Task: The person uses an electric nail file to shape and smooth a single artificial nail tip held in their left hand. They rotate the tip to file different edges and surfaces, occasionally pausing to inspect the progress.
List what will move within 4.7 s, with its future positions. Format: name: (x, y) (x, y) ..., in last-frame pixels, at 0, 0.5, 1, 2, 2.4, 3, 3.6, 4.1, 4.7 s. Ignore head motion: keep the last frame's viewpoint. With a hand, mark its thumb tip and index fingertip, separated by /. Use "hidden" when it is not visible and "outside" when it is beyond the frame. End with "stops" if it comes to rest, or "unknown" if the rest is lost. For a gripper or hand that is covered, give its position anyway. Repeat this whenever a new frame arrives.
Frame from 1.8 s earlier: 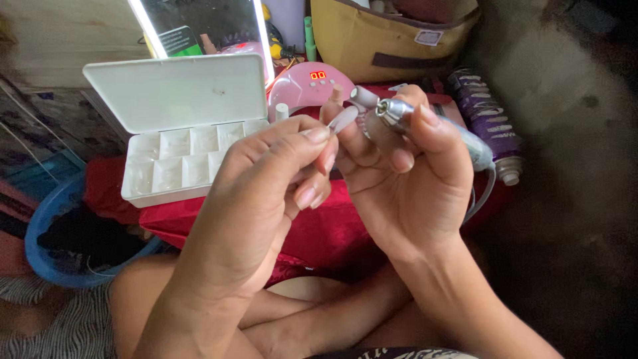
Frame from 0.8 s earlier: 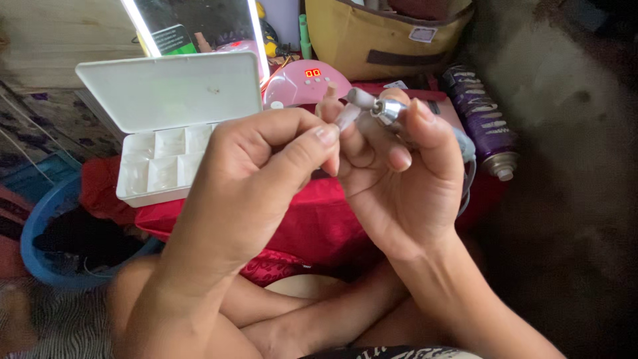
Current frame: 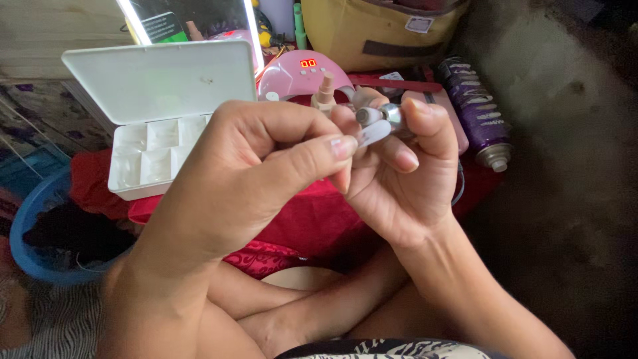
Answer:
silver electric nail file: (409, 122) (402, 118) (400, 117) (399, 115) (406, 112) (419, 127) (421, 119) (427, 122) (425, 139)
translucent artificial nail tip: (372, 134) (365, 129) (358, 126) (359, 126) (349, 117) (318, 99) (324, 103) (323, 106) (317, 111)
left hand: (345, 148)/(340, 188) (337, 142)/(346, 171) (335, 139)/(341, 168) (335, 144)/(344, 169) (329, 136)/(340, 166) (320, 117)/(309, 134) (320, 127)/(309, 145) (320, 131)/(306, 148) (316, 134)/(299, 156)
right hand: (418, 99)/(393, 122) (421, 95)/(387, 126) (421, 102)/(379, 107) (421, 93)/(386, 112) (427, 94)/(399, 113) (389, 112)/(387, 128) (386, 102)/(386, 116) (390, 103)/(389, 112) (370, 125)/(384, 106)

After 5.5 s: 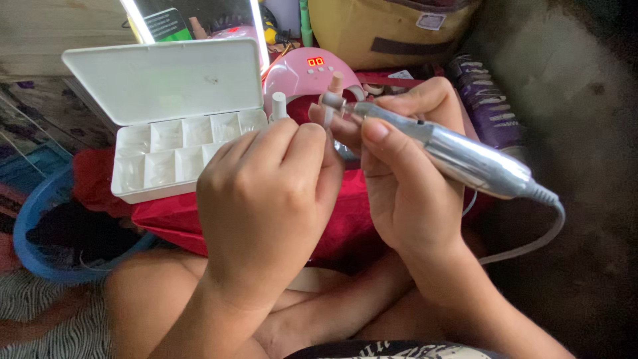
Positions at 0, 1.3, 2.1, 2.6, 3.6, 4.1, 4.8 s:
silver electric nail file: (441, 148) (404, 122) (419, 131) (431, 113) (443, 149) (445, 152) (440, 151)
left hand: (324, 140)/(306, 167) (324, 132)/(336, 148) (316, 113)/(313, 117) (337, 138)/(335, 159) (324, 129)/(321, 144) (325, 139)/(320, 143) (325, 135)/(315, 148)
right hand: (375, 126)/(393, 118) (345, 120)/(358, 93) (360, 122)/(372, 91) (356, 109)/(377, 75) (377, 132)/(396, 118) (381, 130)/(399, 120) (378, 129)/(395, 113)

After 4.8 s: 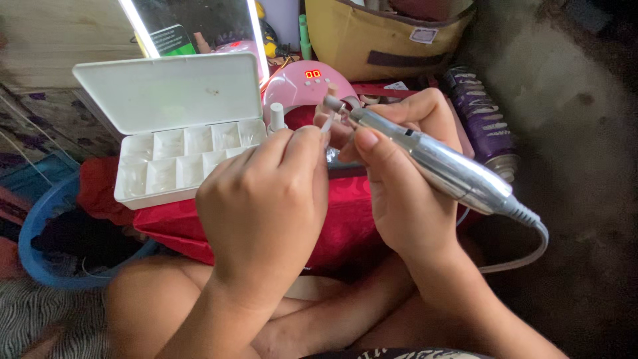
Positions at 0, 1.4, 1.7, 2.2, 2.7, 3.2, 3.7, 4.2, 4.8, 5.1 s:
silver electric nail file: (429, 157) (431, 162) (431, 161) (426, 161) (429, 165) (442, 150) (439, 156) (440, 154) (441, 153) (441, 148)
left hand: (321, 142)/(311, 155) (322, 140)/(310, 159) (322, 141)/(310, 163) (316, 140)/(306, 160) (314, 137)/(304, 155) (319, 129)/(324, 142) (318, 129)/(323, 135) (319, 139)/(313, 145) (317, 136)/(315, 147) (325, 132)/(340, 154)
right hand: (370, 136)/(386, 121) (361, 135)/(381, 127) (358, 136)/(374, 133) (354, 136)/(379, 133) (362, 137)/(381, 131) (385, 123)/(393, 116) (378, 141)/(390, 125) (381, 133)/(392, 125) (380, 130)/(391, 126) (389, 129)/(395, 124)

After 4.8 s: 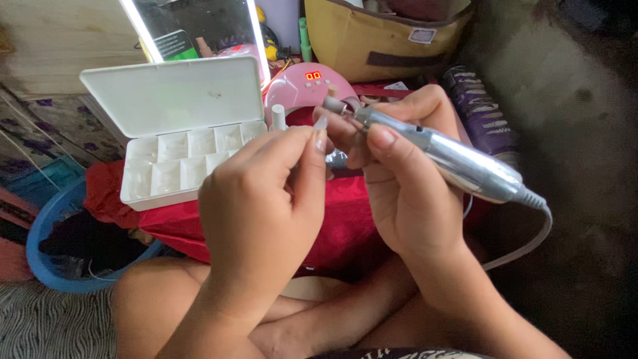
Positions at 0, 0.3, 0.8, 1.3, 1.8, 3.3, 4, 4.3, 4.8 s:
silver electric nail file: (441, 153) (440, 149) (440, 149) (444, 147) (454, 154) (453, 155) (445, 155) (445, 153) (450, 151)
translucent artificial nail tip: (320, 124) (328, 117) (329, 118) (333, 113) (330, 107) (339, 114) (331, 112) (332, 112) (339, 110)
left hand: (318, 137)/(316, 148) (325, 133)/(340, 155) (328, 132)/(345, 153) (331, 127)/(350, 149) (326, 120)/(350, 152) (320, 120)/(335, 144) (312, 119)/(321, 138) (312, 120)/(321, 139) (320, 117)/(325, 138)
right hand: (380, 131)/(390, 126) (389, 130)/(395, 125) (391, 128)/(398, 117) (394, 125)/(399, 121) (399, 129)/(400, 127) (403, 128)/(410, 128) (398, 128)/(402, 128) (395, 128)/(402, 128) (405, 126)/(412, 122)

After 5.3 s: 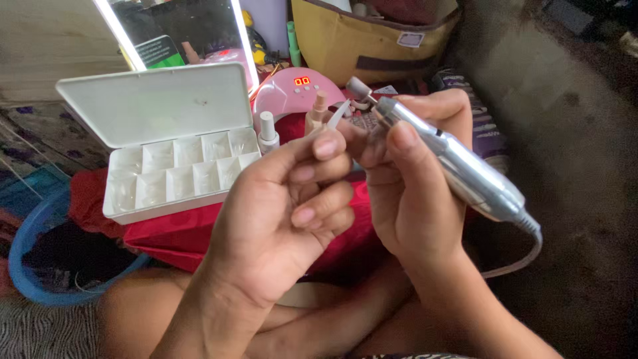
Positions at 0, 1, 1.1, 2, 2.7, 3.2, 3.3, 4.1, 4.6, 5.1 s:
silver electric nail file: (447, 156) (443, 159) (437, 166) (435, 160) (428, 152) (424, 154) (432, 150) (439, 153) (446, 153) (445, 161)
translucent artificial nail tip: (337, 115) (334, 128) (335, 121) (339, 133) (331, 126) (321, 128) (324, 124) (330, 127) stops
left hand: (314, 129)/(319, 154) (327, 141)/(345, 170) (326, 140)/(347, 160) (332, 150)/(327, 155) (326, 138)/(333, 161) (314, 142)/(334, 169) (315, 141)/(334, 172) (320, 144)/(337, 178) (322, 145)/(338, 178) (327, 143)/(340, 174)
right hand: (397, 129)/(407, 126) (388, 143)/(397, 132) (383, 146)/(397, 130) (389, 142)/(399, 133) (384, 136)/(388, 132) (376, 141)/(383, 128) (377, 124)/(387, 122) (389, 132)/(393, 135) (397, 131)/(402, 134) (390, 136)/(404, 133)

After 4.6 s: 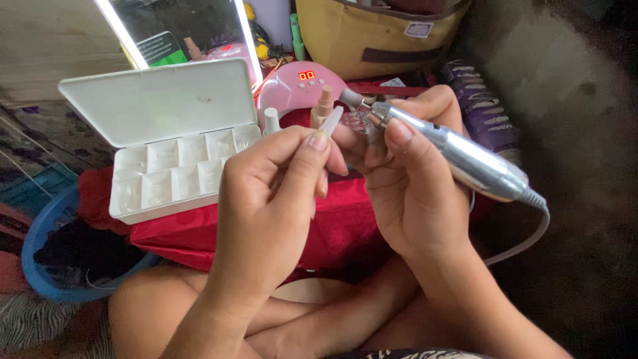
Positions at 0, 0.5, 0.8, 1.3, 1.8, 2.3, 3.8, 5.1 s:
silver electric nail file: (449, 148) (447, 155) (445, 158) (446, 158) (440, 156) (439, 161) (432, 155) (431, 165)
translucent artificial nail tip: (331, 121) (332, 120) (331, 120) (331, 119) (329, 121) (320, 116) (320, 122) (317, 127)
left hand: (321, 141)/(338, 174) (325, 138)/(339, 170) (324, 138)/(338, 170) (324, 135)/(337, 167) (322, 137)/(333, 170) (315, 132)/(329, 164) (298, 135)/(309, 157) (301, 127)/(299, 158)
right hand: (397, 125)/(402, 128) (390, 130)/(405, 127) (388, 133)/(402, 130) (388, 129)/(404, 128) (384, 129)/(397, 128) (383, 139)/(398, 126) (382, 140)/(386, 138) (372, 153)/(391, 135)

